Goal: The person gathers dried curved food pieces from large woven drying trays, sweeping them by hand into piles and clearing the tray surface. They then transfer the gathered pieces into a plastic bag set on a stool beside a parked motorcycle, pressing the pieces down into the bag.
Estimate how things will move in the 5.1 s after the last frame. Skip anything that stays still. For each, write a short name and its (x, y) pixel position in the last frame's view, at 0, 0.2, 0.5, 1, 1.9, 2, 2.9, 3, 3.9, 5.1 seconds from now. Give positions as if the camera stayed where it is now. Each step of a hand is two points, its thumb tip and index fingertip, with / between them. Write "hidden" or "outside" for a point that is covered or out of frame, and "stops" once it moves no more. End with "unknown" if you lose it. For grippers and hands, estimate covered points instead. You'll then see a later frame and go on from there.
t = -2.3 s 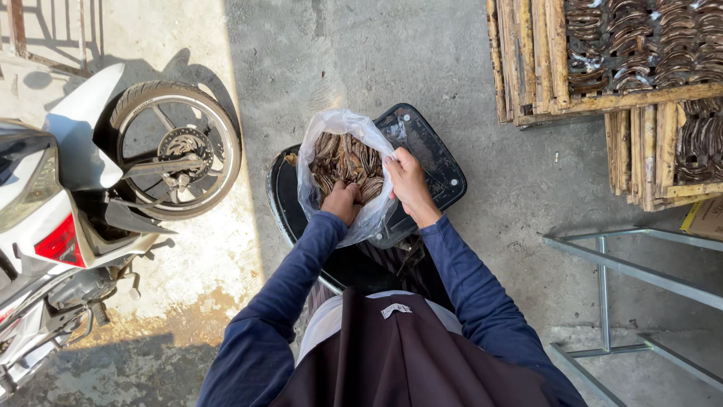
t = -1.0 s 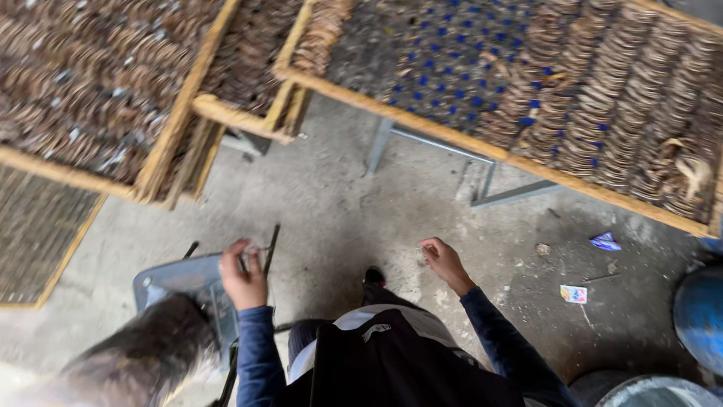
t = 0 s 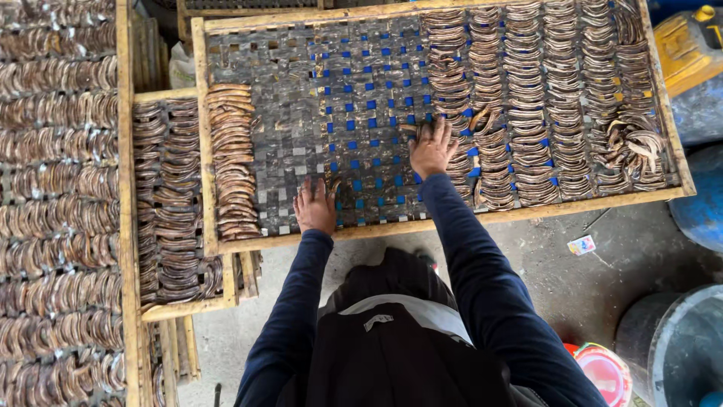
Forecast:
single dried banana slice: (409, 129) (396, 137) (392, 159) (436, 154) hidden hidden hidden hidden hidden hidden
single dried banana slice: (333, 189) (327, 186) (326, 196) (414, 183) hidden hidden hidden hidden hidden hidden
golden dried banana slice: hidden hidden hidden hidden hidden hidden (432, 51) (430, 53) (286, 106) (214, 86)
left hand: (333, 189)/(322, 174) (335, 189)/(329, 178) (326, 194)/(324, 191) (418, 197)/(419, 191) (417, 56)/(421, 27) (415, 59)/(422, 31) (413, 76)/(414, 69) (414, 79)/(412, 69) (280, 126)/(267, 116) (224, 103)/(222, 95)
right hand: (408, 134)/(427, 113) (405, 139)/(409, 122) (403, 164)/(403, 156) (441, 176)/(438, 166) (424, 59)/(431, 32) (426, 56)/(430, 34) (431, 71)/(425, 66) (428, 74)/(425, 66) (298, 113)/(297, 107) (238, 96)/(231, 91)

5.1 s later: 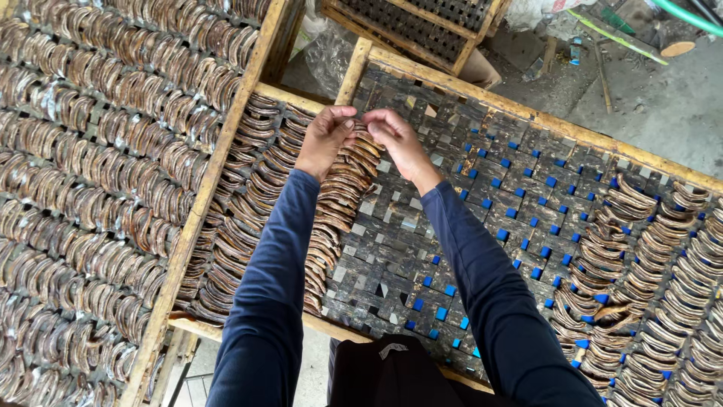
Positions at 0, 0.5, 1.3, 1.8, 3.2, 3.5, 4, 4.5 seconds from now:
golden dried banana slice: (359, 127) (366, 118) (379, 127) stops
bunch of dried banana slices: (599, 266) (599, 266) (599, 266) (576, 282) (588, 275) (578, 273) (573, 276) (555, 301)
left hand: (351, 125)/(353, 113) (351, 116)/(356, 111) (336, 108)/(334, 105) (520, 177)/(523, 172) (567, 221)/(582, 206) (557, 231)/(565, 212) (549, 257)/(563, 225) (529, 286)/(547, 259)
right hand: (370, 127)/(366, 118) (380, 120)/(372, 113) (457, 165)/(460, 157) (609, 189)/(620, 180) (581, 221)/(591, 197) (564, 235)/(579, 215) (553, 254)/(573, 231) (539, 283)/(563, 261)

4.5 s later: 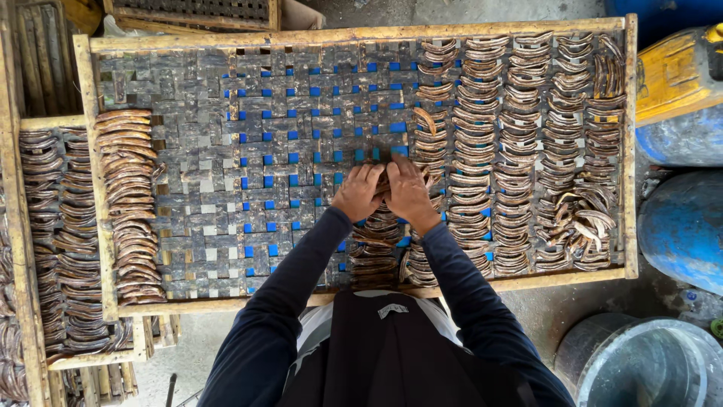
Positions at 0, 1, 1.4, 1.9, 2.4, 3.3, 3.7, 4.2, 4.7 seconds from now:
bunch of dried banana slices: (381, 198) (375, 248) (376, 259) (379, 274) (375, 278) (316, 237) (325, 224) (316, 225) (316, 225)
single dried banana slice: hidden hidden hidden hidden hidden (365, 267) (365, 267) (361, 266) (388, 244)
bunch of dried banana slices: (432, 153) (432, 153) (432, 153) (432, 153) (432, 153) (432, 153) (432, 153) (413, 184) (409, 188)
left hand: (381, 196)/(383, 165) (373, 268)/(369, 220) (375, 273)/(373, 231) (384, 280)/(378, 248) (382, 268)/(377, 249) (326, 237)/(308, 186) (325, 225)/(306, 192) (350, 275)/(351, 266) (378, 255)/(376, 251)
right hand: (385, 189)/(389, 161) (373, 254)/(374, 219) (380, 269)/(380, 227) (383, 279)/(387, 251) (375, 277)/(382, 251) (307, 243)/(302, 184) (399, 172)/(381, 159) (417, 184)/(413, 177) (422, 193)/(419, 182)

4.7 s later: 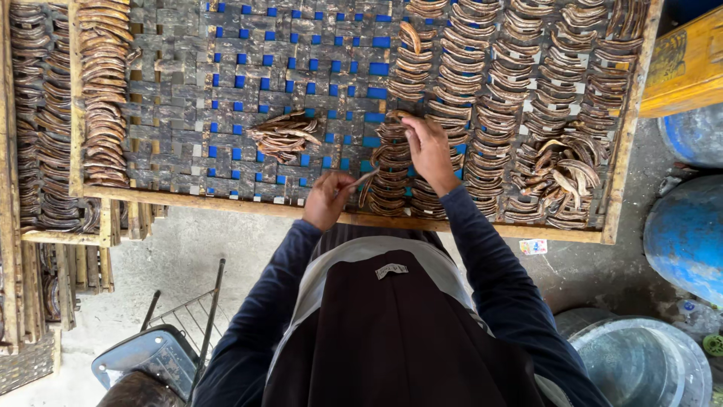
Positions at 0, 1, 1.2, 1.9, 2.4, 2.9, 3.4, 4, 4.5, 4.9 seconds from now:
bunch of dried banana slices: (398, 130) (410, 60) (408, 54) (409, 60) (404, 79) (402, 122) (399, 142) (392, 186) stops
left hand: (351, 189)/(349, 184) (397, 37)/(407, 2) (403, 19)/outside (411, 25)/(414, 8) (399, 79)/(407, 51) (405, 120)/(411, 75) (398, 143)/(401, 107) (385, 218)/(393, 160) (384, 190)/(391, 156) (386, 201)/(389, 156)
right hand: (408, 133)/(406, 121) outside (423, 2)/outside (418, 32)/outside (402, 76)/(413, 46) (397, 112)/(404, 74) (393, 143)/(403, 104) (387, 211)/(395, 153) (388, 203)/(393, 154) (390, 194)/(389, 153)

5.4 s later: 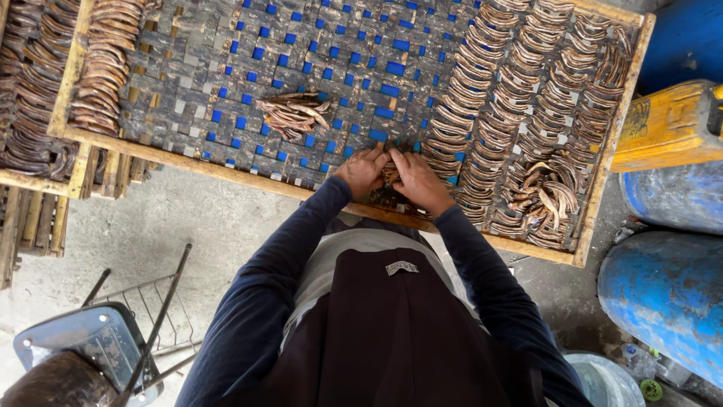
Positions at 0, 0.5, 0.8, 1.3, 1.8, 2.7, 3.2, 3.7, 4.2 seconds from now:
bunch of dried banana slices: (389, 177) (365, 103) (299, 93) (306, 101) (312, 105) (303, 96) stops
single dried banana slice: hidden (369, 183) (369, 183) (369, 183) (355, 153) hidden hidden hidden hidden
bunch of dried banana slices: (464, 96) (464, 96) (464, 96) (464, 96) (464, 96) (464, 96) (451, 112) (449, 110) (447, 129)
bunch of dried banana slices: (507, 113) (507, 113) (507, 113) (507, 113) (507, 113) (507, 113) (496, 118) (495, 118) (489, 141)
left hand: (379, 183)/(387, 155) (354, 110)/(375, 85) (302, 114)/(306, 67) (298, 103)/(293, 72) (298, 117)/(300, 103) (392, 87)/(393, 64) (490, 45)/(493, 3) (470, 58)/(478, 44) (462, 75)/(468, 66)
right hand: (395, 183)/(392, 148) (362, 120)/(371, 79) (295, 116)/(303, 63) (384, 173)/(365, 160) (367, 163)/(368, 158) (506, 69)/(518, 47) (509, 35)/(541, 9) (502, 51)/(525, 36) (490, 85)/(515, 69)

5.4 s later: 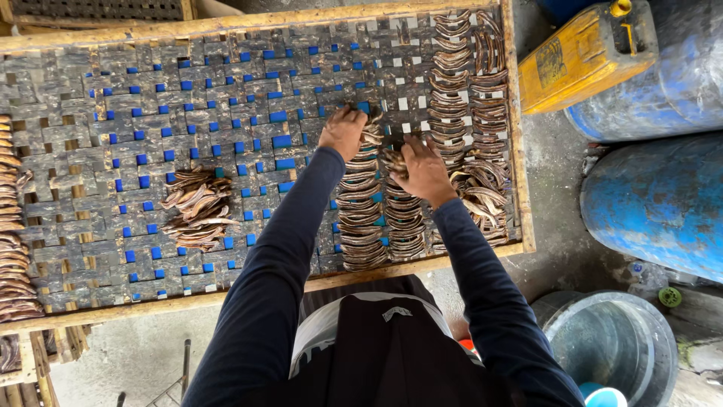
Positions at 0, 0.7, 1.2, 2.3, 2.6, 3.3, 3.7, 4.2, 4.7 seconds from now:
bunch of dried banana slices: (360, 187) (361, 198) (364, 211) (377, 238) (376, 237) (385, 240) (384, 246) (245, 217) (218, 195)
bunch of dried banana slices: (403, 198) (402, 221) (402, 227) (406, 237) (425, 222) (413, 216) (400, 196) (390, 189) (352, 213)
left hand: (362, 131)/(364, 112) (363, 151)/(367, 130) (363, 185)/(369, 158) (381, 260)/(377, 208) (378, 248)/(376, 211) (376, 248)/(386, 221) (378, 238)/(383, 227) (264, 217)/(257, 204) (258, 213)/(222, 171)
right hand: (388, 173)/(403, 146) (383, 219)/(398, 181) (394, 246)/(403, 210) (405, 240)/(406, 227) (408, 226)/(418, 201) (424, 199)/(404, 190) (406, 177)/(389, 174) (403, 173)/(389, 174) (365, 200)/(356, 195)

